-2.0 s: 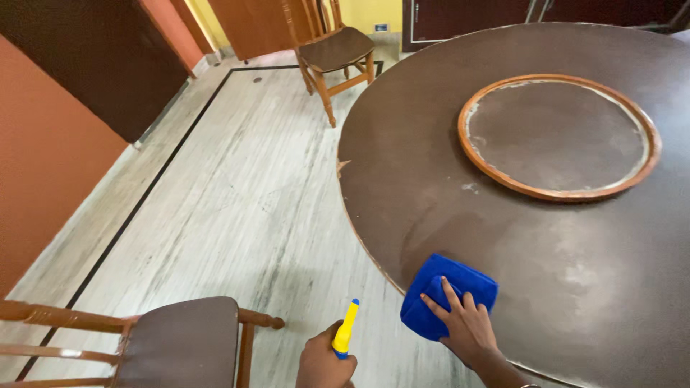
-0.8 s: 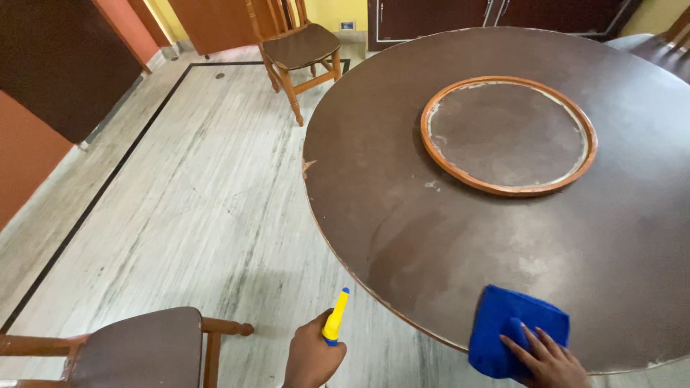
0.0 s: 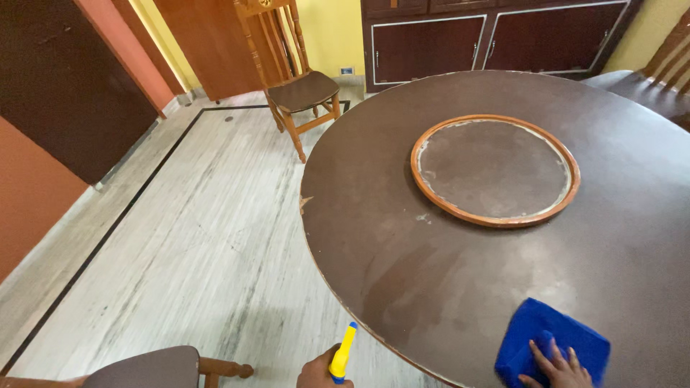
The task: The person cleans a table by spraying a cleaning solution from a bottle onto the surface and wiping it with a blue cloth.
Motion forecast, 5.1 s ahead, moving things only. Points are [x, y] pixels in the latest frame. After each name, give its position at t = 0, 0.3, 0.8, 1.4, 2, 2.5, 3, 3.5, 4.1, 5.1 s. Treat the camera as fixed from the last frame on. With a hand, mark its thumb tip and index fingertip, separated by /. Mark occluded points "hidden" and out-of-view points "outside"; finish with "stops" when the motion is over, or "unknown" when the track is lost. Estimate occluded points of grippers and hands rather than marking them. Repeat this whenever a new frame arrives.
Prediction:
blue cloth: [552, 347] [489, 329] [456, 313] [466, 319] [442, 301] [445, 282] [444, 257] [443, 246] [414, 230] [369, 193]
spray bottle with yellow nozzle: [343, 357] [332, 347] [317, 339] [307, 313] [320, 250] [343, 232] [341, 233] [331, 229] [317, 223] [316, 234]
left hand: [344, 381]/[339, 345] [331, 361]/[329, 336] [319, 342]/[318, 327] [300, 331]/[308, 305] [311, 261]/[319, 251] [336, 243]/[341, 233] [334, 243]/[341, 230] [325, 240]/[331, 225] [310, 232]/[319, 218] [313, 236]/[317, 230]
right hand: [512, 377]/[525, 333] [464, 361]/[468, 322] [430, 342]/[439, 305] [438, 352]/[447, 311] [420, 300]/[420, 281] [414, 305]/[426, 274] [414, 272]/[441, 237] [416, 243]/[452, 232] [392, 221]/[422, 213] [351, 200]/[363, 187]

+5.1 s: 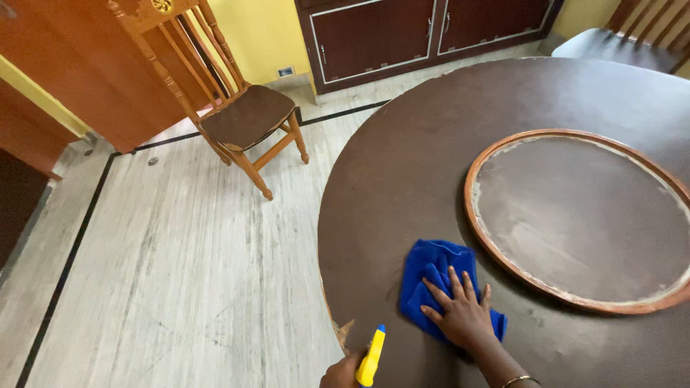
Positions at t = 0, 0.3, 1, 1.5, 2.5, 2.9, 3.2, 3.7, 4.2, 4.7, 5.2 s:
blue cloth: [444, 291] [478, 312] [553, 358] [496, 338] [431, 309] [466, 351] [498, 385] outside outside [507, 387] [424, 341]
spray bottle with yellow nozzle: [371, 360] [385, 363] [402, 377] [382, 382] [350, 377] outside outside outside outside outside outside
left hand: [370, 368]/[368, 349] [383, 374]/[378, 350] outside/[395, 365] outside/[377, 368] outside/[349, 366] outside outside outside outside outside outside
right hand: [422, 309]/[426, 279] [456, 333]/[463, 299] [519, 387]/[537, 351] [465, 357]/[478, 323] [407, 331]/[417, 297] [439, 375]/[452, 337] outside/[482, 371] outside outside outside/[481, 366] [395, 364]/[402, 325]

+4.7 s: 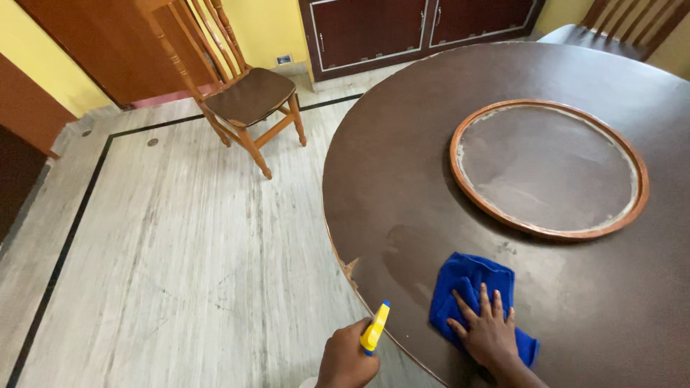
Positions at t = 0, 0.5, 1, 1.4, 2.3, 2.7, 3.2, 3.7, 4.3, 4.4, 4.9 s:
blue cloth: [477, 305] [410, 271] [435, 306] [501, 342] [532, 364] [445, 325] [380, 273] [375, 281] [434, 339] [452, 349] [573, 383]
spray bottle with yellow nozzle: [374, 331] [331, 326] [346, 322] [374, 330] [390, 359] [357, 343] [318, 352] [310, 340] [353, 341] [361, 340] [379, 338]
left hand: [370, 349]/[375, 325] [327, 344]/[333, 318] [343, 338]/[348, 316] [367, 345]/[371, 326] [375, 374]/[382, 345] [346, 358]/[351, 332] [310, 372]/[311, 343] [301, 356]/[305, 336] [347, 356]/[348, 336] [354, 356]/[356, 335] [369, 353]/[373, 323]
right hand: [449, 324]/[456, 291] [385, 289]/[391, 261] [415, 332]/[421, 298] [476, 372]/[492, 337] [499, 379]/[519, 350] [418, 348]/[427, 314] [357, 293]/[363, 264] [354, 305]/[362, 273] [415, 381]/[421, 342] outside/[439, 354] outside/[534, 383]

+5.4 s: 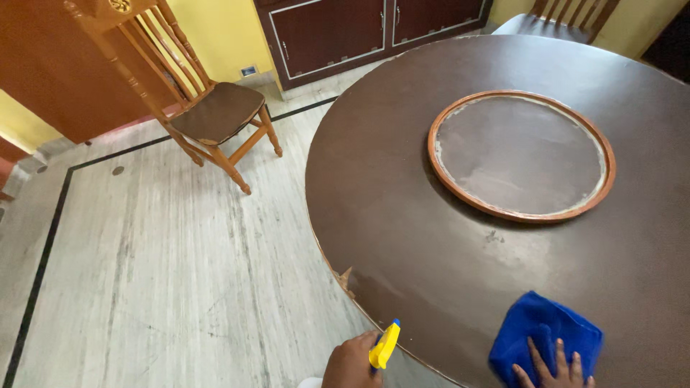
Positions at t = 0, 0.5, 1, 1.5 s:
blue cloth: [546, 342] [461, 299] [420, 279] [368, 257]
spray bottle with yellow nozzle: [384, 348] [342, 338] [312, 329] [300, 298]
left hand: [377, 371]/[376, 335] [337, 360]/[336, 328] [311, 345]/[304, 318] [298, 308]/[295, 289]
right hand: [510, 368]/[530, 335] [434, 321]/[449, 292] [394, 296]/[407, 270] [346, 278]/[355, 252]

